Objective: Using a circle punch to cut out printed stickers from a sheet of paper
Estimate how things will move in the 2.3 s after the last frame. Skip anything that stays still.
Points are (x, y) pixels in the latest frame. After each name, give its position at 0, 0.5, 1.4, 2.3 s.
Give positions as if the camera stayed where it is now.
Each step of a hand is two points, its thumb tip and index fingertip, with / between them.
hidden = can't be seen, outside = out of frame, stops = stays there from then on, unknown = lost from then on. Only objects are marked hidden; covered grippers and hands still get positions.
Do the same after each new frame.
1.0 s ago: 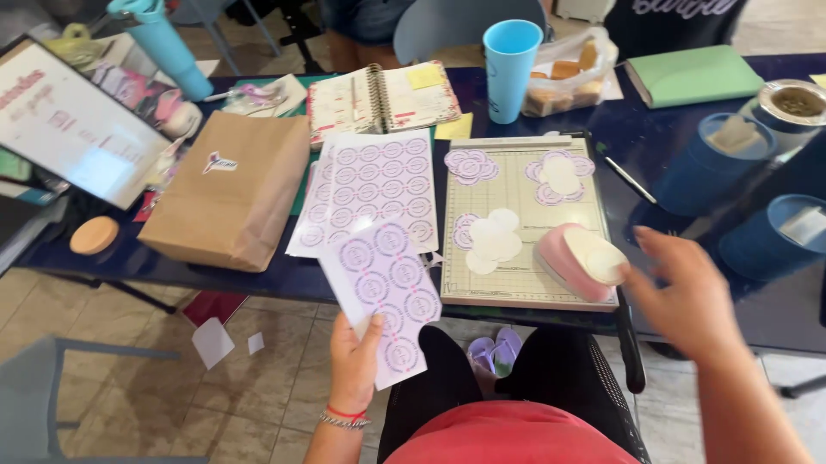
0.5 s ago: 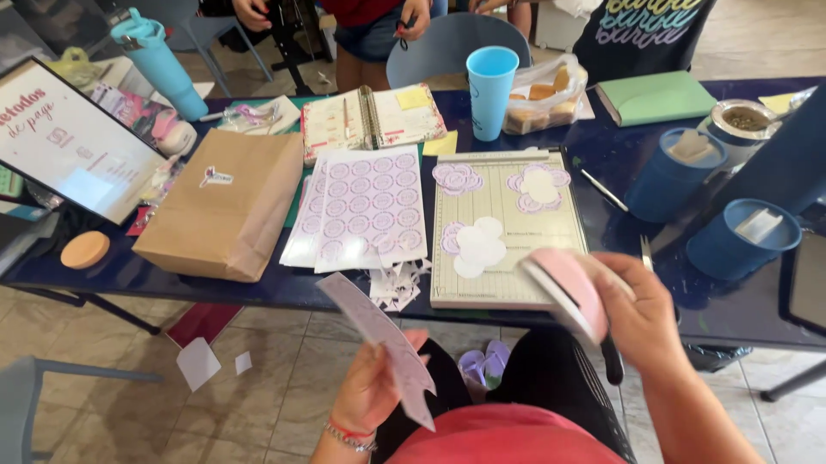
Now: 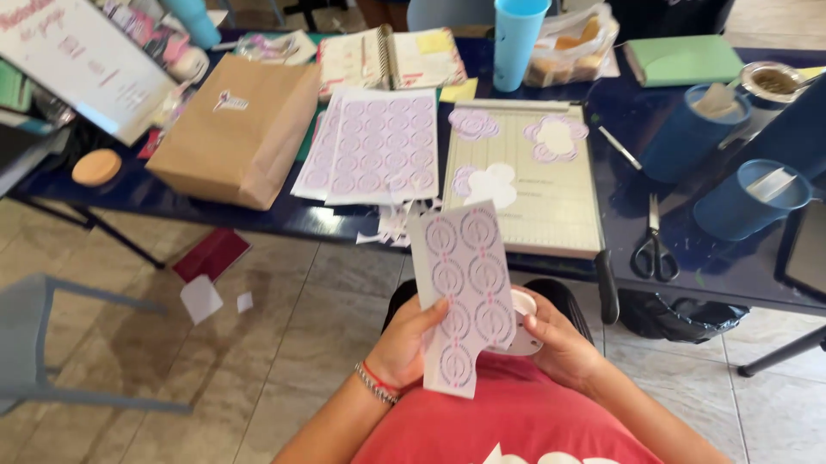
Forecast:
cut sheet of purple round stickers: (461, 294) (428, 289) (496, 313) (493, 309)
pink and white circle punch: (519, 322) (545, 316) (530, 347) (522, 346)
left hand: (447, 303)/(468, 279) (413, 300)/(415, 290) (472, 320)/(470, 332) (466, 323)/(469, 313)
right hand: (528, 316)/(496, 291) (570, 331)/(537, 307) (552, 367)/(530, 325) (549, 362)/(520, 325)

